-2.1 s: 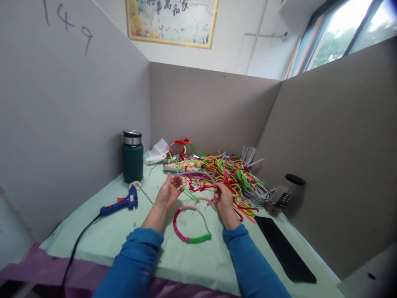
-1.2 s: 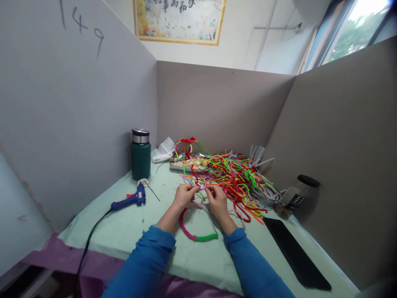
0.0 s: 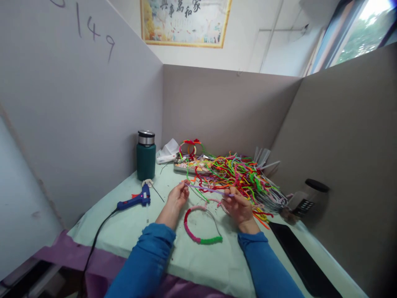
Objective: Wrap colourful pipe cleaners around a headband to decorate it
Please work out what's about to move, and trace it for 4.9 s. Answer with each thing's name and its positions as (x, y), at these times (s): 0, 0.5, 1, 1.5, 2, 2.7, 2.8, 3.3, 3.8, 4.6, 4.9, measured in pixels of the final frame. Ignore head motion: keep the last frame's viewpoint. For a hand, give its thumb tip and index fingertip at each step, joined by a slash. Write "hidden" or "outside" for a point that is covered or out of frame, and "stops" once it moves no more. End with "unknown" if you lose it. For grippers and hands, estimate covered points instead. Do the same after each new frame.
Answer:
light purple pipe cleaner: (210, 190) (208, 189) (204, 191) (206, 190) (201, 191) (224, 170) (214, 176) (232, 179) (213, 176) stops
left hand: (186, 183)/(187, 181) (186, 180)/(188, 179) (180, 177)/(182, 176) (182, 178)/(185, 178) (180, 176)/(180, 176) (205, 204)/(203, 203) (205, 211)/(205, 209) (204, 201)/(206, 203) (206, 198)/(206, 205) (209, 205)/(208, 207) (209, 204)/(208, 206)
right hand: (233, 196)/(234, 197) (231, 190)/(233, 192) (225, 191)/(228, 193) (231, 189)/(233, 193) (217, 194)/(216, 192) (220, 190)/(219, 194) (215, 193)/(214, 198) (218, 190)/(218, 193) (212, 195)/(216, 202) (210, 192)/(212, 199) (211, 191)/(213, 198)

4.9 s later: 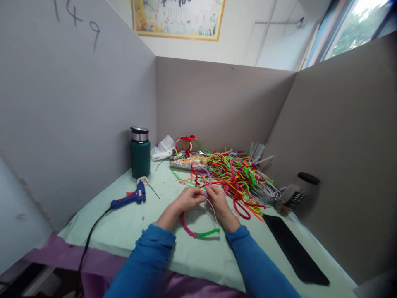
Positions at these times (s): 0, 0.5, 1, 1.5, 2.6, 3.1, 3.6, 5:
partly wrapped headband: (184, 226) (184, 226) (185, 227) (191, 218) (190, 216) (190, 211) hidden (186, 224)
light purple pipe cleaner: (208, 173) (209, 173) (211, 174) (212, 187) (213, 188) (212, 187) (226, 197) (228, 195)
left hand: (205, 200)/(204, 201) (205, 202)/(204, 201) (206, 199)/(204, 202) (201, 185)/(199, 189) (201, 183)/(198, 187) (197, 182)/(195, 188) unknown

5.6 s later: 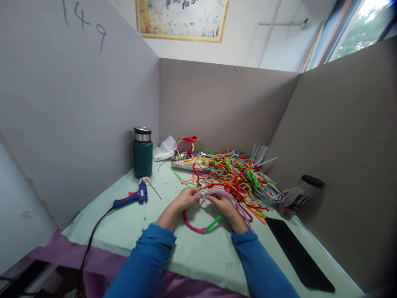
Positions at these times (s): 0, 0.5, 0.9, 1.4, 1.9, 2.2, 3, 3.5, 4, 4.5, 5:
partly wrapped headband: (188, 224) (187, 227) (188, 226) (190, 225) (191, 224) (193, 221) (191, 212) (191, 213) (189, 213) (187, 227) (190, 228)
light purple pipe cleaner: (230, 197) (217, 178) (229, 178) (221, 178) (221, 178) (223, 184) (220, 190) (212, 190) (194, 177) (228, 190) (228, 187)
left hand: (201, 197)/(200, 201) (204, 200)/(203, 206) (206, 198)/(206, 204) (207, 197)/(207, 201) (208, 195)/(207, 193) (205, 189)/(205, 190) (194, 185)/(194, 190) (198, 188)/(199, 188) (199, 184)/(200, 191) (209, 200)/(206, 205) (209, 199)/(206, 204)
right hand: (206, 196)/(206, 197) (204, 193)/(204, 195) (210, 191)/(210, 192) (210, 191)/(210, 193) (208, 191)/(208, 193) (207, 191)/(208, 192) (207, 191)/(203, 190) (207, 193)/(201, 186) (206, 194)/(203, 196) (207, 192)/(208, 196) (209, 189)/(212, 196)

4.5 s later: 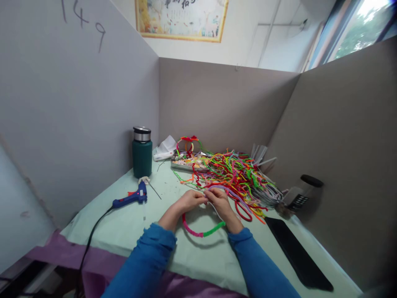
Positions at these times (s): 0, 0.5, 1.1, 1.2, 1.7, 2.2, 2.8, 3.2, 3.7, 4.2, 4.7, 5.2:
partly wrapped headband: (186, 227) (189, 228) (192, 223) (193, 221) (192, 216) (192, 218) (191, 215) (190, 214) (190, 214) (190, 214) (189, 224) (193, 225)
light purple pipe cleaner: (227, 190) (227, 187) (228, 195) (228, 198) (226, 193) (224, 194) (220, 191) (220, 186) stops
left hand: (208, 200)/(206, 205) (208, 198)/(206, 203) (208, 192)/(208, 193) (206, 189)/(206, 191) (199, 185)/(202, 187) (198, 188)/(202, 185) (197, 186)/(199, 187) (193, 186)/(195, 186) (194, 186)/(196, 189) (194, 188)/(195, 191) (206, 193)/(207, 201) (206, 196)/(206, 197)
right hand: (206, 192)/(208, 196) (209, 189)/(211, 196) (208, 190)/(209, 193) (209, 190)/(209, 193) (207, 191)/(202, 196) (207, 190)/(202, 197) (207, 192)/(210, 202) (209, 191)/(210, 185) (215, 189)/(216, 192) (220, 186)/(219, 196) (221, 184)/(216, 186) (211, 188)/(209, 191)

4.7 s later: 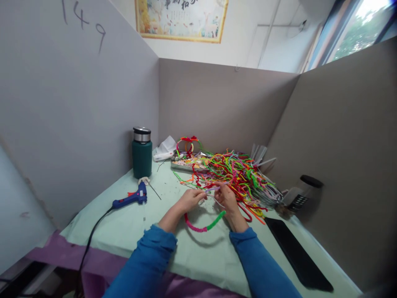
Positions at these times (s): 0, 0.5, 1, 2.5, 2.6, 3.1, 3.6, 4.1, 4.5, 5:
partly wrapped headband: (189, 224) (193, 226) (191, 225) (194, 225) (194, 222) (194, 218) (193, 218) (193, 218) (191, 216) (190, 221)
light purple pipe cleaner: (217, 188) (220, 187) (220, 188) (222, 191) (224, 195) (225, 200) (223, 200) (222, 197) (220, 194) (220, 188)
left hand: (206, 194)/(207, 201) (206, 196)/(206, 198) (203, 197)/(205, 201) (206, 192)/(206, 193) (204, 189)/(204, 192) (199, 191)/(203, 187) (199, 187)/(201, 191) (198, 187)/(201, 190) (196, 188)/(199, 193) (200, 193)/(204, 196)
right hand: (221, 184)/(216, 186) (211, 188)/(209, 192) (211, 188)/(210, 193) (208, 190)/(209, 194) (207, 191)/(208, 195) (207, 194)/(205, 198) (207, 192)/(203, 196) (209, 190)/(208, 187) (211, 190)/(209, 186) (219, 187)/(213, 187)

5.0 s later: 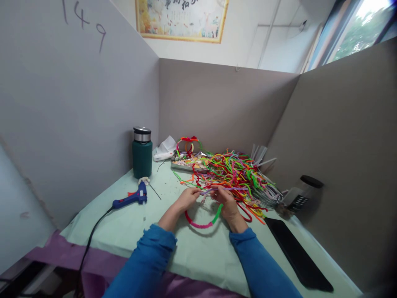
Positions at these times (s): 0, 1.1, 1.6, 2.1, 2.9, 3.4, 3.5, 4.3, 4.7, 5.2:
partly wrapped headband: (190, 221) (193, 224) (192, 214) (194, 216) (190, 220) (191, 227) (191, 226) (192, 225) (193, 225) (191, 211)
light purple pipe cleaner: (220, 188) (211, 192) (208, 189) (210, 191) (212, 186) (214, 191) (214, 190) (210, 192) (211, 190) (205, 184)
left hand: (200, 193)/(204, 196) (207, 195)/(205, 190) (196, 183)/(197, 188) (199, 189)/(202, 187) (202, 191)/(203, 196) (212, 201)/(212, 193) (211, 198)/(212, 194) (210, 198)/(210, 195) (209, 195)/(208, 194) (198, 183)/(196, 186)
right hand: (219, 187)/(213, 187) (208, 190)/(208, 199) (207, 193)/(205, 199) (208, 193)/(203, 198) (217, 187)/(214, 189) (221, 186)/(222, 198) (220, 186)/(222, 198) (216, 187)/(215, 191) (220, 185)/(218, 185) (215, 187)/(213, 186)

